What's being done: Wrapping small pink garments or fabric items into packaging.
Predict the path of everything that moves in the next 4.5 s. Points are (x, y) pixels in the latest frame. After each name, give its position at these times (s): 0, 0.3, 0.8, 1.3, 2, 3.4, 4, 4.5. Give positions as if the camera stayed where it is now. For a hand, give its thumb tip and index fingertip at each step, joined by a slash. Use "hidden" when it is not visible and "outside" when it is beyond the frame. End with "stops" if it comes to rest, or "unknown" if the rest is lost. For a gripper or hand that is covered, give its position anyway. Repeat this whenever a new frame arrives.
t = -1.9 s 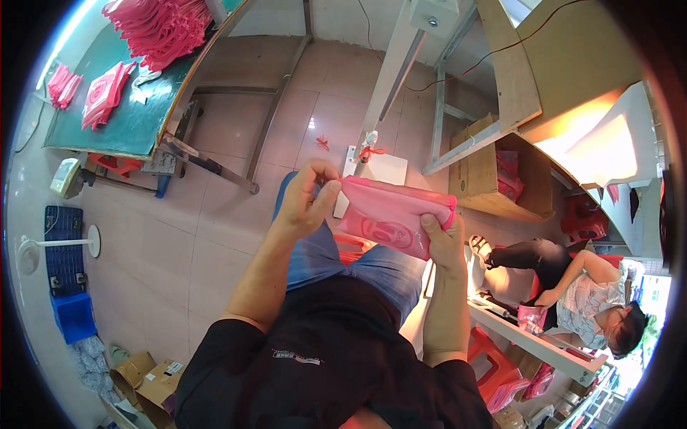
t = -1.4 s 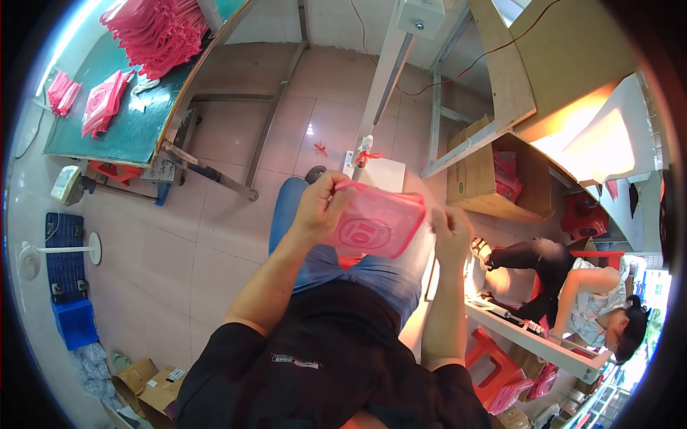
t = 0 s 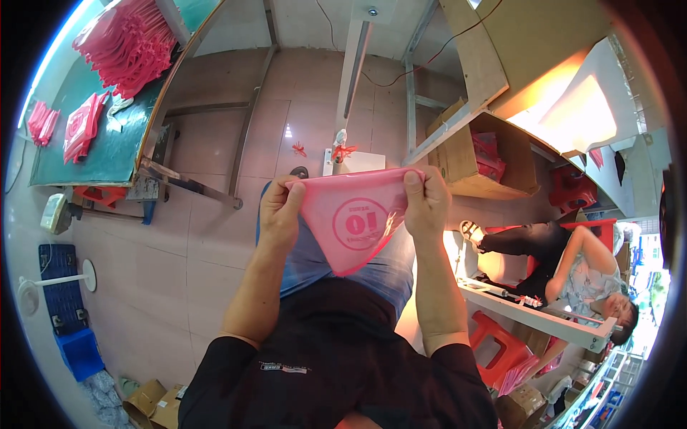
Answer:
translucent pink zipper pouch: (353, 218) (353, 218) (358, 212) (367, 190) (361, 171) (345, 213) (345, 216) (320, 177)
left hand: (298, 183)/(301, 183) (298, 176)/(301, 173) (301, 172)/(309, 172) (321, 169)/(324, 167) (317, 181)/(321, 180) (294, 166)/(301, 170) (300, 172)/(302, 174) (283, 171)/(283, 163)
right hand: (411, 172)/(407, 172) (408, 169)/(403, 172) (422, 167)/(414, 172) (432, 156)/(426, 153) (407, 170)/(405, 175) (387, 171)/(387, 172) (383, 169)/(389, 168) (373, 175)/(375, 172)

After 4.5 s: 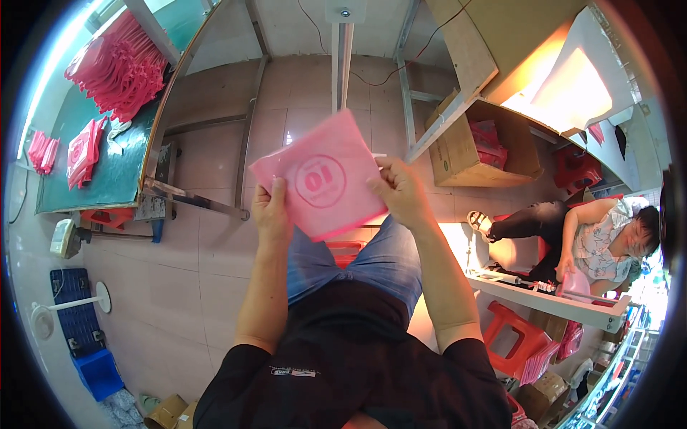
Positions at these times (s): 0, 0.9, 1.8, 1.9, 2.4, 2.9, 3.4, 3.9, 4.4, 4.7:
translucent pink zipper pouch: (320, 179) (342, 198) (331, 202) (337, 209) (357, 223) (354, 244) (353, 237) (353, 212) (356, 228) (362, 222)
left hand: (283, 176)/(283, 169) (306, 178)/(307, 173) (276, 181)/(284, 173) (278, 185)/(288, 176) (350, 204)/(350, 191) (350, 219)/(351, 206) (344, 213)/(343, 204) (348, 208)/(348, 195) (350, 210)/(355, 198) (362, 224)/(363, 199)
right hand: (373, 173)/(374, 170) (388, 183)/(391, 172) (371, 180)/(366, 177) (374, 175)/(369, 173) (369, 199)/(364, 191) (363, 205)/(361, 202) (361, 204)/(358, 195) (362, 209)/(366, 200) (366, 215)/(368, 220) (370, 205)/(365, 207)

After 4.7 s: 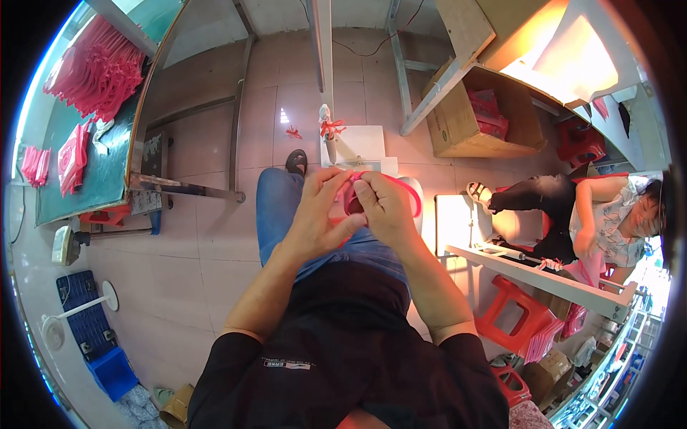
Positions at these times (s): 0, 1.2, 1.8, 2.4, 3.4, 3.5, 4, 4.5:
translucent pink zipper pouch: (351, 201) (353, 231) (361, 246) (360, 245) (358, 242) (358, 244) (357, 240) (352, 215)
left hand: (351, 203)/(351, 176) (346, 206)/(342, 198) (355, 229)/(362, 222) (352, 216)/(354, 208) (354, 218)/(354, 210) (355, 220)/(356, 211) (357, 236)/(350, 225) (365, 218)/(362, 205)
right hand: (359, 182)/(355, 184) (359, 210)/(361, 200) (364, 217)/(366, 213) (364, 224)/(362, 208) (364, 217)/(367, 208) (361, 218)/(365, 209) (375, 215)/(377, 207) (356, 207)/(364, 194)

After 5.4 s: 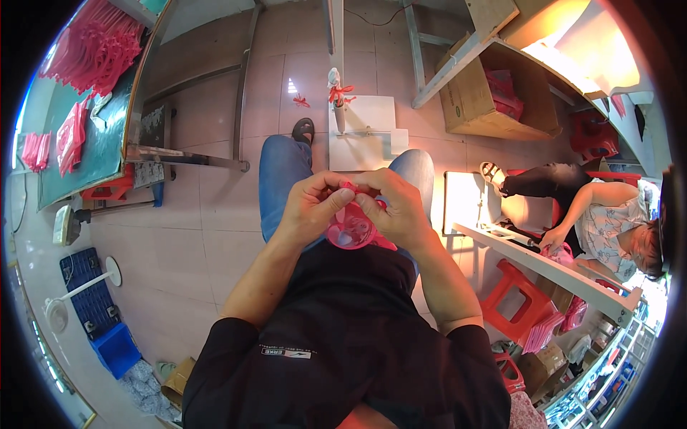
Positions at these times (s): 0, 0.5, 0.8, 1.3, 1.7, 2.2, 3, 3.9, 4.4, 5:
translucent pink zipper pouch: (353, 223) (349, 228) stops
right hand: (359, 195)/(359, 182) (357, 201)/(357, 189) (358, 203)/(357, 190) (359, 206)/(358, 194) (358, 204)/(357, 193) (360, 205)/(360, 195) (359, 200)/(359, 192) (357, 205)/(358, 197) (359, 206)/(361, 198) (362, 205)/(364, 198)

